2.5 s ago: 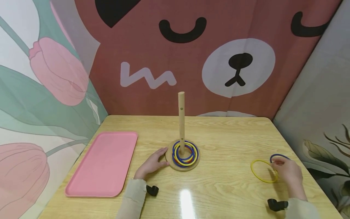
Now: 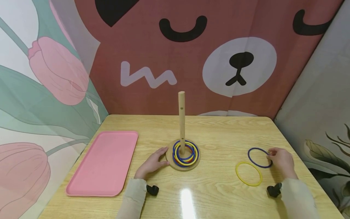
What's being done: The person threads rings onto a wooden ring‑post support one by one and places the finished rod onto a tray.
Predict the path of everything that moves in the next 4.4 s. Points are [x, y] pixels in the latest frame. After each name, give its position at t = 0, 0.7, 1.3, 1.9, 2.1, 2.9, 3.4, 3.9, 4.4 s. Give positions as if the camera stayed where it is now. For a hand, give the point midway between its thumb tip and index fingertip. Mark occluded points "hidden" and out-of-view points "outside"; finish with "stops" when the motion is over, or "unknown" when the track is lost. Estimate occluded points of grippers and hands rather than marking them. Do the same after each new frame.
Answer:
blue plastic ring: [260, 158] [253, 152] [238, 130] [208, 103] [199, 97] [185, 124] [186, 144] [186, 152] [186, 153]
right hand: [272, 154] [266, 150] [249, 127] [221, 97] [212, 92] [195, 118] [193, 136] [193, 143] [194, 143]

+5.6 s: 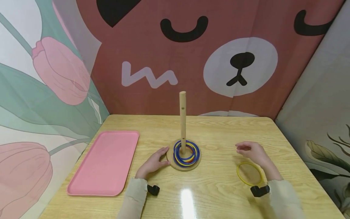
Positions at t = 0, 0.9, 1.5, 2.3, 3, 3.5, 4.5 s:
yellow plastic ring: [249, 175] [248, 175] [242, 170] [225, 150] [207, 124] [195, 104] [189, 126]
right hand: [238, 149] [253, 165] [249, 162] [234, 142] [218, 116] [207, 99] [201, 121]

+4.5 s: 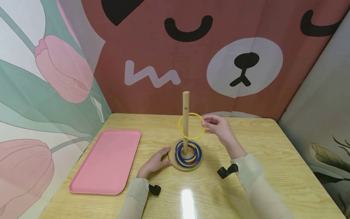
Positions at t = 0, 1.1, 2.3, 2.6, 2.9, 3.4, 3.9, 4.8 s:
yellow plastic ring: [191, 126] [189, 152] [187, 152] [187, 152] [187, 152] [187, 152] [187, 152] [197, 146]
wooden ring post with stacked rings: [185, 138] [185, 138] [185, 138] [185, 138] [185, 138] [185, 138] [185, 138] [196, 131]
pink tray: [109, 160] [109, 160] [109, 160] [109, 160] [109, 160] [110, 160] [115, 159] [133, 157]
right hand: [203, 121] [198, 146] [185, 137] [185, 137] [185, 137] [185, 137] [185, 136] [197, 130]

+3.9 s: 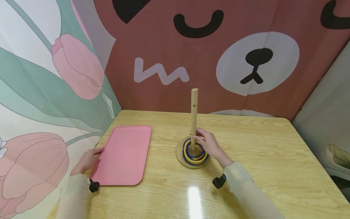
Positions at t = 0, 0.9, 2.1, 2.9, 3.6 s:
yellow plastic ring: [195, 150] [205, 145] [207, 145] [205, 149] [205, 152]
wooden ring post with stacked rings: [193, 136] [205, 129] [207, 129] [205, 134] [205, 137]
pink tray: [124, 155] [141, 153] [185, 156] [200, 158] [202, 158]
left hand: [103, 154] [122, 154] [164, 153] [179, 155] [180, 155]
right hand: [193, 134] [205, 128] [207, 127] [205, 132] [205, 134]

